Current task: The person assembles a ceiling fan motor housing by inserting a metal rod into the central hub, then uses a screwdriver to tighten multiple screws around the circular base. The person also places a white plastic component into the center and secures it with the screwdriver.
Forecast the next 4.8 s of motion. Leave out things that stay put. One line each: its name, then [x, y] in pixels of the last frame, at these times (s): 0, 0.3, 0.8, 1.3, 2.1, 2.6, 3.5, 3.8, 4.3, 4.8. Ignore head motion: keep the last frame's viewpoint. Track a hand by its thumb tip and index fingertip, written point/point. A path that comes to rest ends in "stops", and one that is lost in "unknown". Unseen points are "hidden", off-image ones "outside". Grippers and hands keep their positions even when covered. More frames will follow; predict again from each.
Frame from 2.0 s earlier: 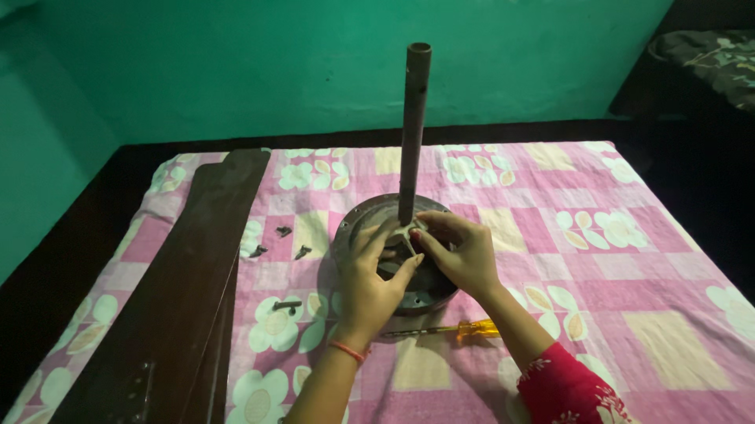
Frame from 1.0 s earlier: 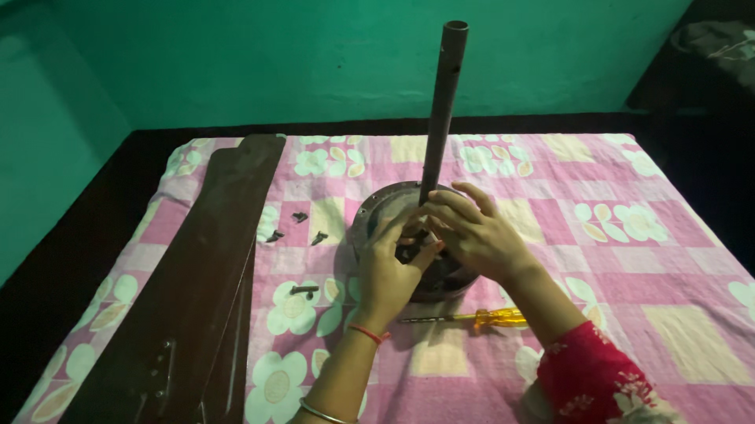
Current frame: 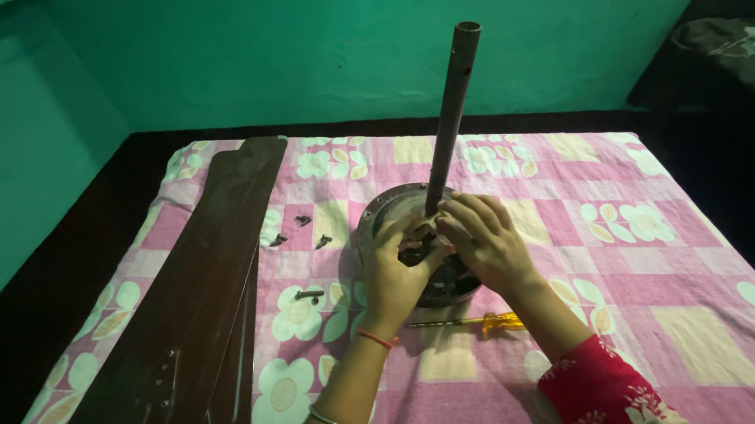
yellow-handled screwdriver: [477, 322] [477, 322] [477, 322] [517, 331] [497, 293] [496, 288] stops
small white plastic component: [427, 224] [429, 225] [426, 224] [443, 220] stops
right hand: [448, 235]/[439, 214] [449, 239]/[438, 219] [448, 235]/[438, 219] [529, 355]/[515, 332] [513, 322]/[511, 296] [510, 318]/[511, 292] [514, 316]/[511, 291] [509, 311]/[495, 311] [515, 305]/[496, 302] [512, 320]/[507, 302]

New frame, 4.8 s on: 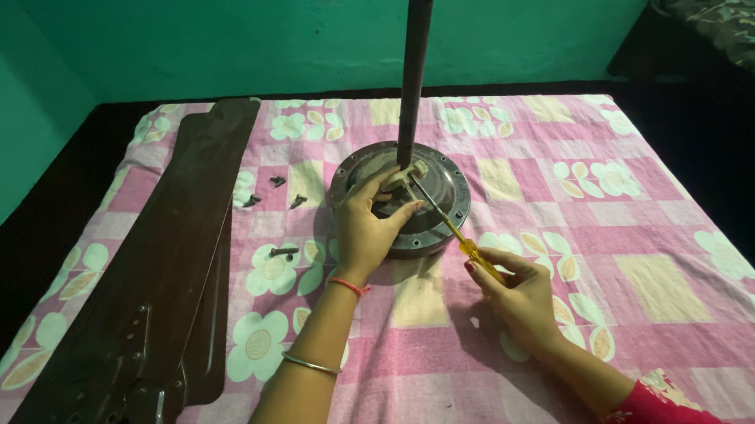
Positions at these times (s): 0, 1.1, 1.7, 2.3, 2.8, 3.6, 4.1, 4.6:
yellow-handled screwdriver: [461, 239] [518, 225] [474, 281] [466, 284] stops
small white plastic component: [407, 173] [414, 175] [409, 171] [408, 194] [406, 178] [407, 169] stops
left hand: [420, 200]/[401, 163] [419, 205]/[406, 165] [404, 203]/[391, 161] [404, 204]/[404, 195] [397, 191]/[391, 173] [401, 184]/[392, 166] stops
right hand: [478, 270]/[474, 255] [491, 259]/[486, 246] [476, 293]/[494, 276] [433, 198]/[422, 188] [443, 178]/[435, 164] [428, 192]/[424, 184] [428, 191]/[422, 182] [420, 187]/[417, 176]

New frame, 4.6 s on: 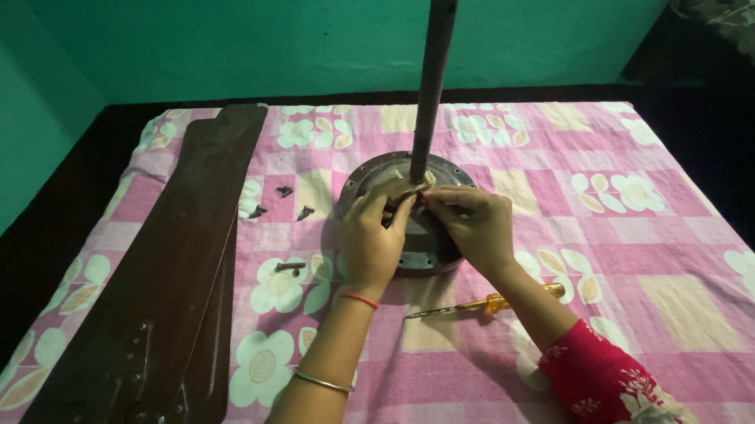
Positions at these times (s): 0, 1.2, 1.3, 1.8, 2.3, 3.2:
yellow-handled screwdriver: [481, 304] [481, 304] [481, 304] [481, 304] [481, 304] [537, 265]
right hand: [432, 202]/[429, 191] [428, 195]/[430, 170] [427, 193]/[428, 170] [427, 191]/[425, 169] [423, 194]/[426, 165] [558, 284]/[549, 272]

